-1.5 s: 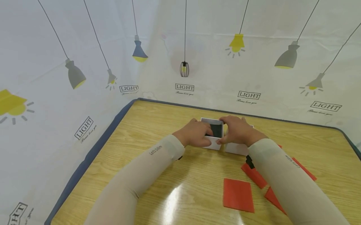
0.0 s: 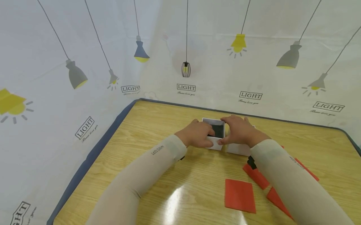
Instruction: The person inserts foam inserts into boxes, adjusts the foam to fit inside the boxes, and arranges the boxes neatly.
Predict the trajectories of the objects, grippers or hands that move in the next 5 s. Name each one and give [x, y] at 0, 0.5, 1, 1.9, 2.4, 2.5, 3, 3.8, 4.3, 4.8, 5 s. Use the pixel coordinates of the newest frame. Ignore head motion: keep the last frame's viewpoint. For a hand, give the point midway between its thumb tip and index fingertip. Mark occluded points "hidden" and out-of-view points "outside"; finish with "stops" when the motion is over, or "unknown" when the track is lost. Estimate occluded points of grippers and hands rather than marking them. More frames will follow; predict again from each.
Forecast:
left hand: [211, 140] [212, 139] [219, 130] [231, 129] [233, 129] stops
right hand: [217, 130] [220, 128] [228, 127] [251, 139] [251, 152] [250, 154] [245, 163] [241, 178] [238, 187] [237, 190] [238, 191]

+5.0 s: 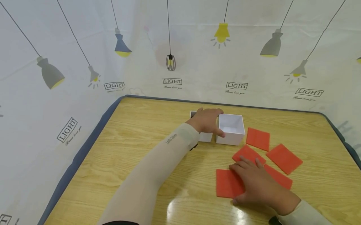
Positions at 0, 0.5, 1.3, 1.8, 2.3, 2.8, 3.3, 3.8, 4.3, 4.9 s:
red foam square: [230, 184] [230, 183] [231, 184] [230, 183] [230, 182] [231, 181] [230, 181] [230, 181] [232, 179] [233, 175]
right hand: [227, 181] [227, 181] [229, 180] [228, 179] [228, 178] [229, 176] [228, 178] [228, 176] [229, 175] [230, 172]

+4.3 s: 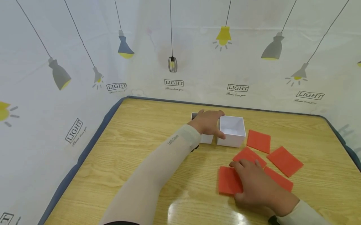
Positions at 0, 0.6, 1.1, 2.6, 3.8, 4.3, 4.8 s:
red foam square: [232, 181] [234, 177] [237, 169] [244, 139] [237, 128] [233, 125] [232, 125]
right hand: [230, 177] [231, 174] [234, 166] [242, 137] [235, 128] [232, 125] [230, 125]

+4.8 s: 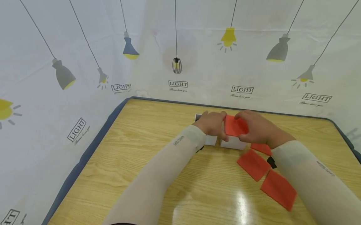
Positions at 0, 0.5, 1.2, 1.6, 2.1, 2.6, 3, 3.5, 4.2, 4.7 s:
red foam square: [236, 126] [236, 126] [235, 127] [235, 127] [233, 128] [233, 128] [230, 129] [229, 129] [229, 131] [234, 131]
right hand: [234, 126] [231, 129] [231, 133] [230, 133] [227, 129] [226, 132] [225, 136] [224, 138] [224, 138] [228, 129]

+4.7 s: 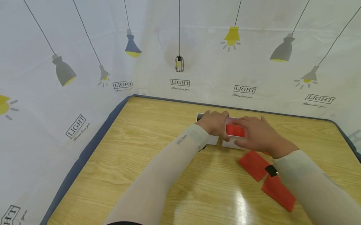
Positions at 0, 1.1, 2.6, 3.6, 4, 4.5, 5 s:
red foam square: [254, 165] [254, 165] [255, 162] [253, 162] [254, 162] [254, 161] [257, 157]
right hand: [230, 129] [250, 139] [252, 158] [251, 161] [251, 160] [251, 158] [253, 153]

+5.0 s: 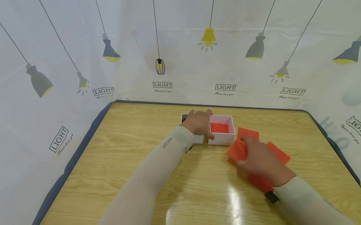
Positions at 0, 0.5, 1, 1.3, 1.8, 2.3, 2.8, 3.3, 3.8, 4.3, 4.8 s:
red foam square: [239, 152] [243, 146] [240, 139] [240, 137] [235, 131] [228, 125] [222, 125] stops
right hand: [237, 148] [242, 143] [237, 136] [237, 134] [233, 128] [226, 124] [221, 124] [219, 123] [218, 123] [219, 128] [218, 132]

